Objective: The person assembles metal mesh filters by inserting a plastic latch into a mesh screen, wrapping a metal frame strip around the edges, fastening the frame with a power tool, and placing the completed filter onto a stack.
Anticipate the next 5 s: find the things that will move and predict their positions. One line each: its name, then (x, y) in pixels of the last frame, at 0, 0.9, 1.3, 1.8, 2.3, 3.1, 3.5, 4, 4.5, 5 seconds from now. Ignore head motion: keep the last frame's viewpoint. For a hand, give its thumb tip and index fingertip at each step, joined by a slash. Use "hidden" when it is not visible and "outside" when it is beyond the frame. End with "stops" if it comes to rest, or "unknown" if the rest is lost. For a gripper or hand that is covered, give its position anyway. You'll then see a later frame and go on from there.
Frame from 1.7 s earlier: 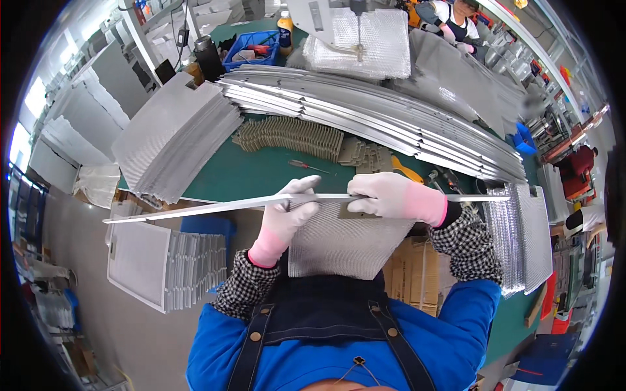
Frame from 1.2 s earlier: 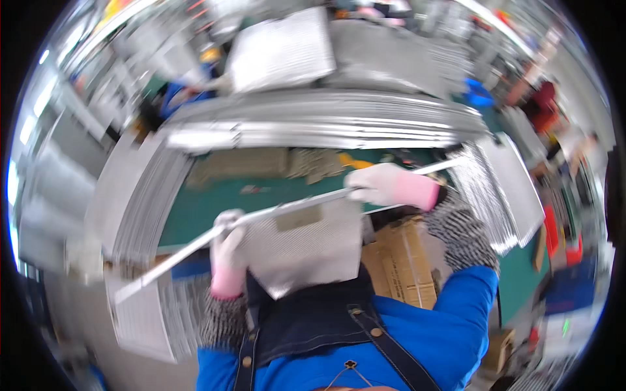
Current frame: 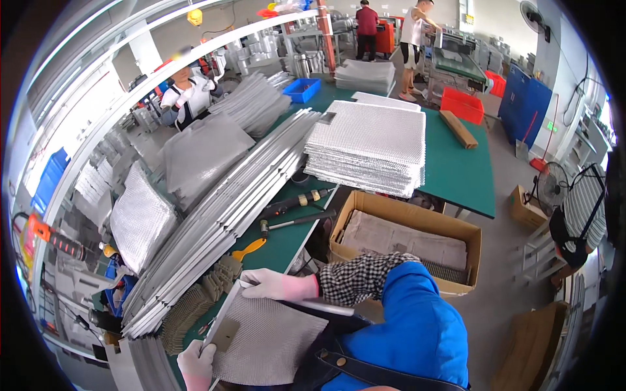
metal mesh filter with frame strip: (262, 338) (260, 338) (217, 309) (214, 292) (217, 296) (214, 292) (269, 345) (273, 330) (275, 338) (246, 336)
left hand: (210, 349)/(208, 354) (205, 344)/(203, 351) (153, 320)/(146, 308) (150, 285)/(150, 284) (179, 323)/(182, 320) (195, 338)/(196, 330) (222, 344)/(225, 337) (218, 344)/(220, 344) (226, 354)/(223, 347) (224, 388)/(227, 386)
right hand: (245, 295)/(251, 291) (272, 315)/(269, 304) (250, 261)/(246, 256) (261, 242)/(251, 236) (253, 247)/(243, 244) (257, 247)/(251, 242) (330, 320)/(339, 318) (234, 310)/(234, 294) (230, 342)/(226, 328) (287, 301)/(289, 302)

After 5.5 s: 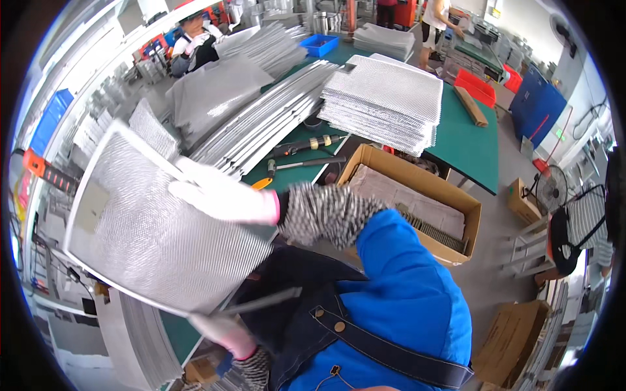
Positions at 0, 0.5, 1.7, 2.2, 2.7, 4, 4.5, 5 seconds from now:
metal mesh filter with frame strip: (161, 230) (264, 291) (264, 259) (262, 262) (256, 272) (267, 280) (279, 280) (266, 291)
wooden block: (471, 107) (471, 107) (471, 109) (472, 112) (468, 145) (478, 152) stops
left hand: (196, 314)/(196, 299) (201, 312)/(189, 291) (208, 269)/(211, 273) (207, 272)/(207, 273) (203, 284)/(206, 282) (209, 282)/(212, 281) (221, 274)/(221, 269) (206, 293)/(201, 289)
right hand: (178, 194)/(180, 183) (217, 278)/(211, 270) (473, 125)/(490, 127) (469, 128)/(482, 128) (466, 172)/(481, 171) (455, 137)/(460, 137) (241, 264)/(232, 254) (227, 278)/(221, 272)

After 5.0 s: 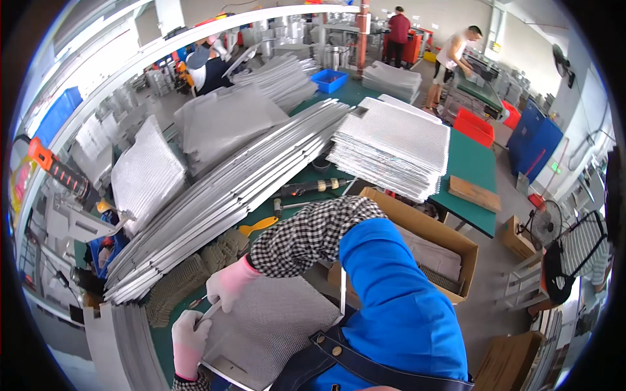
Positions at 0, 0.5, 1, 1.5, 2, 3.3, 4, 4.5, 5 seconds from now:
metal mesh filter with frame strip: (268, 327) (268, 339) (264, 338) (265, 347) (256, 344) (267, 339) (275, 343) (260, 336) (251, 337)
yellow plastic scraper: (258, 226) (258, 226) (258, 226) (258, 226) (258, 226) (261, 207) (222, 343) (264, 216) (258, 230)
left hand: (208, 325)/(203, 320) (218, 336)/(214, 328) (226, 322)/(217, 319) (226, 340)/(222, 328) (234, 314)/(227, 309) (236, 312)/(232, 310) (238, 311)/(236, 308) (226, 314)/(225, 306) (210, 321)/(206, 313)
right hand: (229, 312)/(223, 305) (231, 319)/(236, 312) (244, 303)/(240, 298) (237, 317)/(239, 311) (251, 300)/(246, 295) (267, 226)/(265, 224) (235, 334)/(223, 332) (274, 222)/(265, 209) (255, 282)/(254, 276)

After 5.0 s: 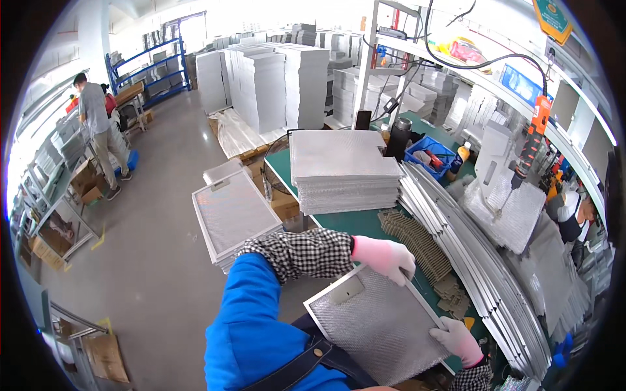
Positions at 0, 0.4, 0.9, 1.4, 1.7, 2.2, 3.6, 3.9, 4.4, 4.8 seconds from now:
metal mesh filter with frame strip: (377, 323) (370, 329) (372, 330) (371, 335) (375, 335) (380, 340) (372, 337) (359, 317) (456, 292) (409, 334)
left hand: (403, 290)/(407, 285) (409, 314)/(410, 307) (407, 314)/(411, 309) (405, 324)/(410, 320) (416, 330)/(419, 323) (424, 343)/(426, 336) (410, 338)/(429, 332) (390, 292)/(389, 285) (434, 234)/(433, 235) (400, 279)/(402, 277)
right hand: (430, 333)/(433, 330) (425, 328)/(427, 326) (419, 327)/(422, 323) (430, 342)/(430, 344) (435, 350)/(434, 350) (438, 356)/(436, 358) (427, 344)/(423, 343) (395, 372)/(396, 368) (498, 334)/(497, 331) (473, 324)/(473, 321)

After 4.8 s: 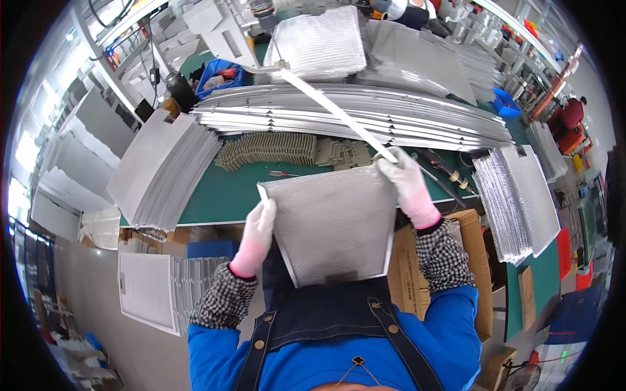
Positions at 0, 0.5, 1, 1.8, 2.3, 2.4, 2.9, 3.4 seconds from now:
metal mesh filter with frame strip: (331, 225) (302, 226) (322, 229) (332, 233) (331, 232) (335, 235) (324, 235) (324, 230)
left hand: (269, 196)/(272, 191) (298, 160)/(295, 154) (307, 193)/(302, 182) (317, 190)/(306, 182) (323, 192)/(316, 167) (331, 197)/(321, 166) (303, 207)/(300, 192) (280, 196)/(281, 185)
right hand: (377, 160)/(376, 157) (310, 166)/(321, 171) (359, 184)/(364, 174) (344, 176)/(347, 173) (350, 178)/(352, 175) (352, 180)/(355, 177) (347, 200)/(323, 191) (320, 195)/(307, 185)

